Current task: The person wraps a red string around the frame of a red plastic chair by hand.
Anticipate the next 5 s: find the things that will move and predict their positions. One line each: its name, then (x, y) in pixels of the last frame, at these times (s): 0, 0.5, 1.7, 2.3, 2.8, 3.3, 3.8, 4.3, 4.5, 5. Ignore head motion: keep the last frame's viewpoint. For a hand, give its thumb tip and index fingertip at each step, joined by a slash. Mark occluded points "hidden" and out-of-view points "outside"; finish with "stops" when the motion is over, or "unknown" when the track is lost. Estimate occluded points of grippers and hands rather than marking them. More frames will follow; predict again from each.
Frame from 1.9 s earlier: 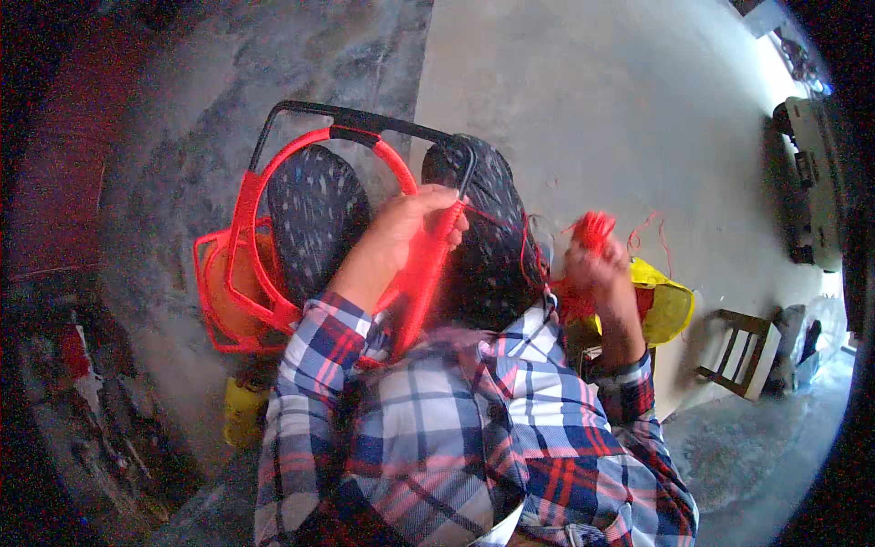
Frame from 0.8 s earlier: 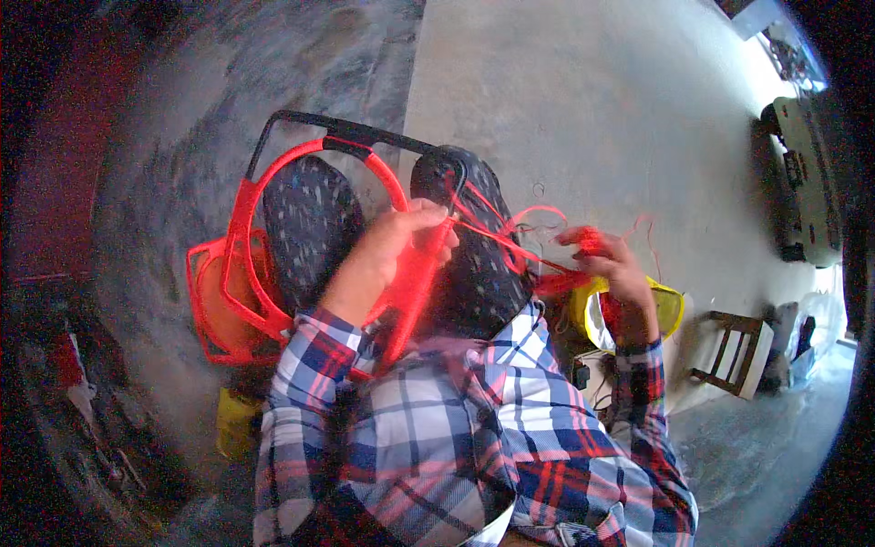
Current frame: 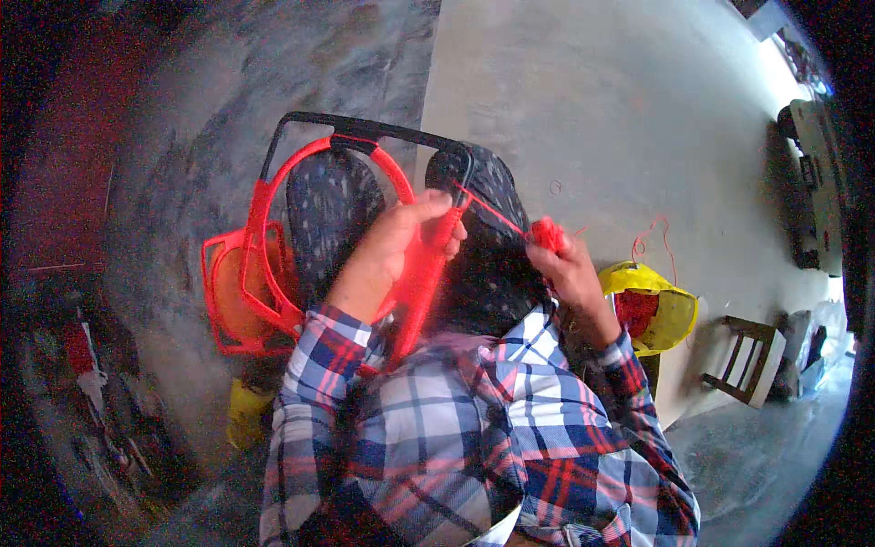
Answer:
bundle of red string: (550, 239) (587, 196) (726, 295) (552, 284) (558, 279) (547, 295) (568, 285) (611, 267) (637, 254) (519, 259)
left hand: (448, 196)/(456, 204) (447, 202)/(449, 195) (451, 204)/(461, 203) (453, 197)/(465, 192) (445, 189)/(457, 195) (443, 189)/(446, 209) (455, 237)/(467, 227) (471, 218)/(470, 229) (466, 219)/(465, 228) (478, 214)/(478, 221)
right hand: (526, 256)/(529, 259) (585, 189)/(575, 183) (736, 267)/(734, 257) (536, 295)/(536, 275) (541, 294)/(538, 276) (533, 313)/(530, 293) (554, 297)/(548, 281) (599, 272)/(593, 252) (629, 246)/(622, 228) (503, 231)/(504, 190)

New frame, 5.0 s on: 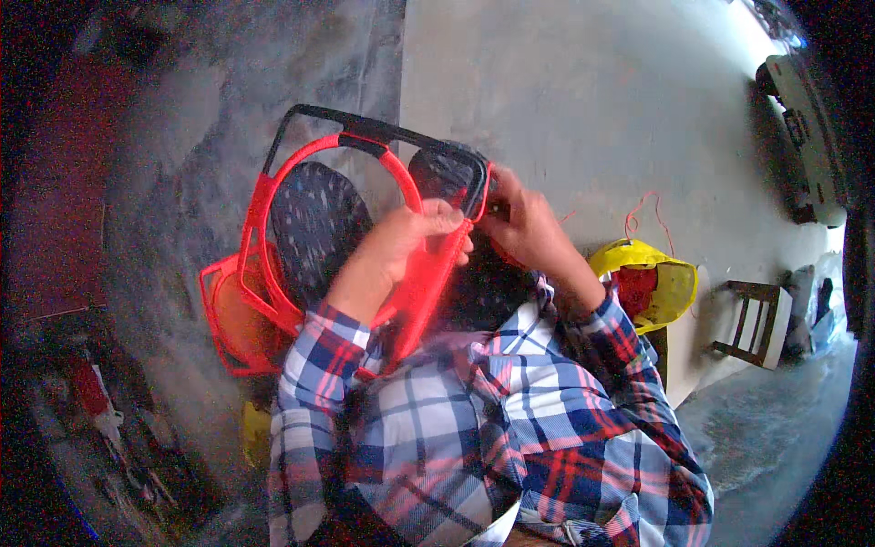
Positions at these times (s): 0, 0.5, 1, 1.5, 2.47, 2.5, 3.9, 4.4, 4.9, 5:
red and black chair frame: (427, 279) (413, 282) (407, 284) (395, 274) (411, 278) (412, 278) (411, 280) (415, 276) stops
bundle of red string: (503, 249) (498, 169) (634, 252) (639, 288) (435, 153) (430, 157) (547, 202) (479, 216) (441, 166) (468, 145)
left hand: (456, 210)/(458, 216) (438, 209)/(439, 216) (426, 214)/(430, 218) (394, 194)/(411, 204) (394, 189)/(432, 185) (395, 188)/(435, 188) (438, 202)/(443, 211) (438, 207)/(441, 214) (449, 209)/(455, 210) (447, 208)/(451, 211)
right hand: (484, 223)/(480, 183) (516, 194)/(513, 174) (623, 255)/(605, 242) (637, 301)/(643, 295) (473, 174)/(487, 141) (474, 187)/(487, 154) (538, 216)/(529, 211) (474, 230)/(467, 193) (452, 188)/(439, 167) (474, 170)/(467, 152)

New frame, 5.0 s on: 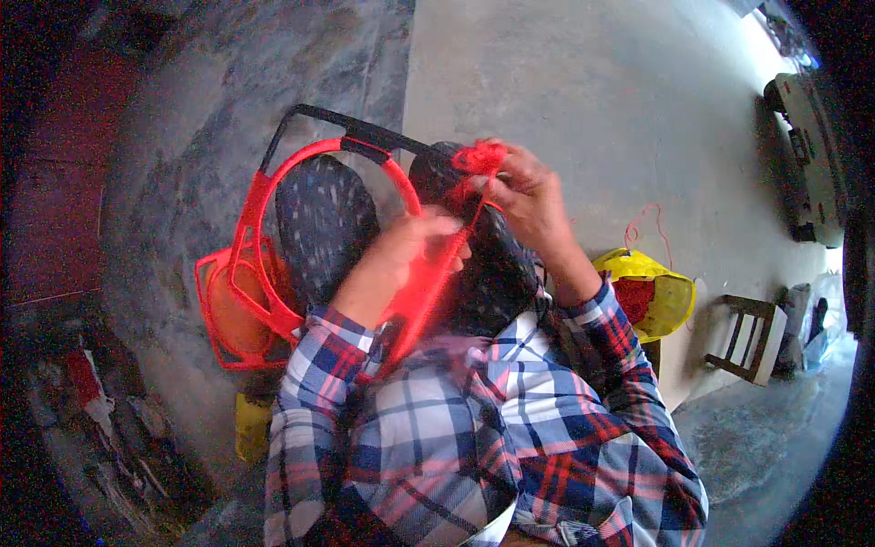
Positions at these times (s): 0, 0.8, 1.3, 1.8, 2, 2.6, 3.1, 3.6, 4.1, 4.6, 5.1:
red and black chair frame: (424, 286) (413, 286) (414, 285) (420, 281) (417, 283) (411, 283) (399, 286) (415, 284) (413, 286) (405, 283) (413, 282)
bundle of red string: (476, 161) (549, 208) (529, 234) (476, 184) (451, 162) (661, 333) (731, 325) (634, 264) (464, 186) (627, 306) (544, 200)
left hand: (453, 221)/(457, 223) (436, 218)/(438, 222) (439, 213)/(441, 222) (406, 197)/(414, 178) (407, 200)/(440, 195) (432, 220)/(438, 212) (428, 220)/(429, 206) (427, 216)/(436, 217) (432, 213)/(447, 216) (409, 208)/(422, 203) (406, 203)/(419, 194)
right hand: (481, 185)/(474, 168) (541, 222)/(532, 206) (519, 247)/(518, 230) (456, 191)/(452, 164) (479, 209)/(489, 179) (684, 307)/(674, 302) (735, 325)/(743, 301) (468, 230)/(454, 201) (494, 196)/(489, 170) (612, 282)/(608, 278) (551, 200)/(547, 184)

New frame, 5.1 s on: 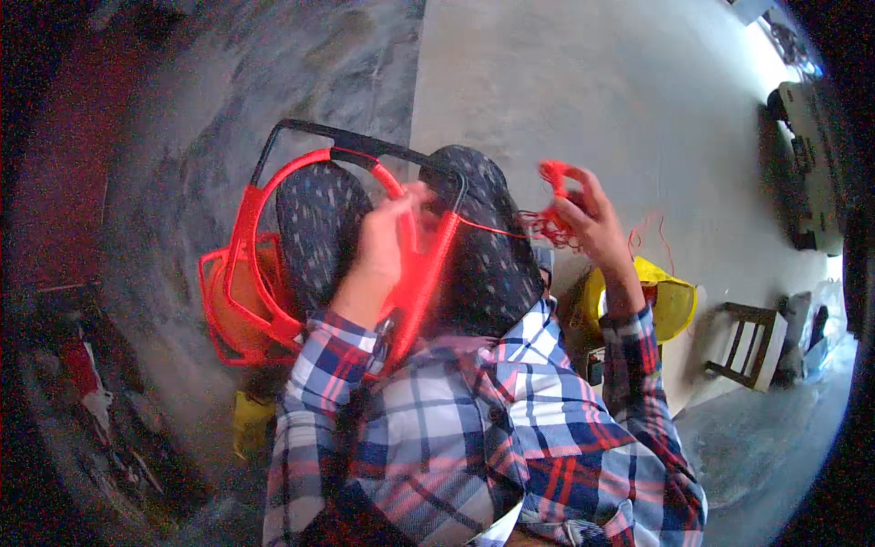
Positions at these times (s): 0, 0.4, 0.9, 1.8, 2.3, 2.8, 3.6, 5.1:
red and black chair frame: (418, 279) (422, 281) (426, 284) (421, 281) (428, 281) (420, 282) (424, 279) (399, 301)
bundle of red string: (555, 200) (474, 165) (548, 220) (480, 274) (447, 215) (612, 236) (499, 168) (527, 181)
left hand: (414, 197)/(427, 189) (406, 190)/(435, 181) (435, 209)/(462, 212) (423, 197)/(447, 197) (432, 201)/(436, 192) (435, 208)/(457, 212) (410, 195)/(416, 176) (329, 191)/(405, 193)
right hand: (562, 199)/(558, 184) (498, 168)/(509, 144) (570, 233)/(569, 216) (514, 272)/(507, 252) (461, 210)/(457, 177) (633, 226)/(615, 220) (518, 191)/(518, 180) (520, 191)/(518, 188)

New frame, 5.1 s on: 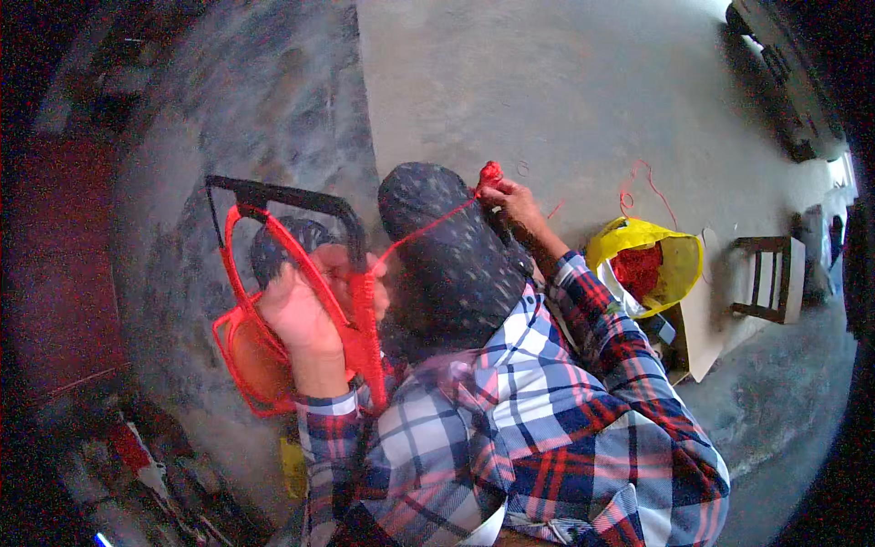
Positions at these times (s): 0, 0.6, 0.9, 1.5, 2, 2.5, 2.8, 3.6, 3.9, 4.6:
red and black chair frame: (361, 342) (407, 310) (404, 313) (408, 316) (407, 312) (400, 311) (399, 308) (392, 312) (387, 312) (406, 309)
bundle of red string: (489, 179) (418, 192) (415, 188) (611, 229) (468, 234) (608, 191) (557, 232) (538, 233) (645, 268) (462, 182)
left hand: (277, 264)/(341, 246) (353, 237)/(377, 210) (361, 236)/(409, 220) (401, 238)/(431, 237) (405, 244)/(427, 226) (392, 233)/(417, 232) (384, 231)/(416, 233) (366, 235)/(398, 235) (355, 234)/(390, 226) (365, 238)/(381, 220)
right hand: (485, 190)/(484, 188) (428, 214)/(417, 209) (464, 214)/(463, 203) (621, 219)/(605, 213) (471, 240)/(472, 224) (608, 186)/(599, 186) (560, 233)/(548, 220) (536, 243)/(526, 229) (634, 252)/(626, 253) (488, 202)/(482, 188)

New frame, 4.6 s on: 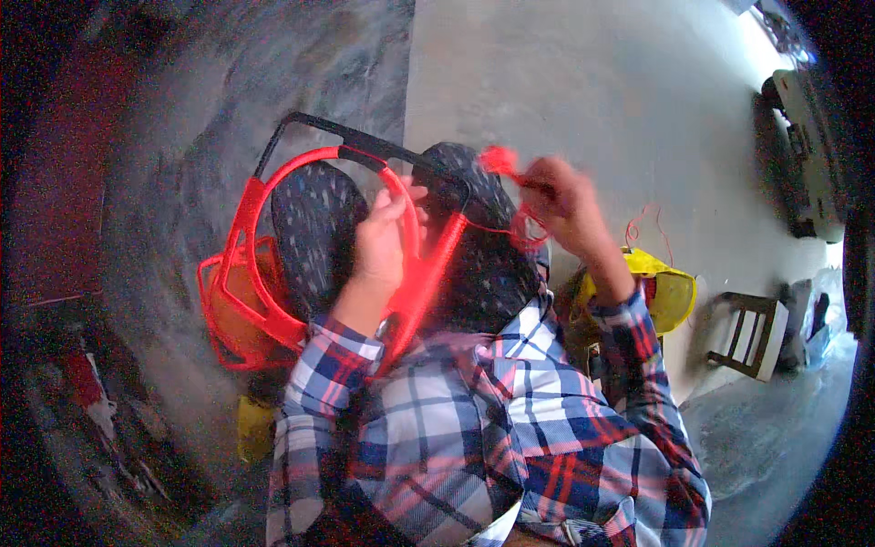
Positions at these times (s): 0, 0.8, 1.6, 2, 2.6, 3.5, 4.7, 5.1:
bundle of red string: (507, 168) (495, 212) (571, 212) (519, 210) (522, 241) (501, 229) (462, 194) (476, 170)
left hand: (397, 198)/(413, 185) (441, 215)/(468, 231) (430, 217)/(455, 223) (430, 225)/(462, 207) (425, 203)/(453, 206) (427, 211)/(457, 213) (402, 199)/(418, 181) (399, 197)/(448, 200)
right hand: (528, 194)/(525, 180) (536, 220)/(535, 220) (579, 200)/(557, 194) (515, 233)/(518, 220) (538, 254)/(530, 228) (526, 218)/(519, 187) (493, 196)/(491, 184) (488, 218)/(491, 189)

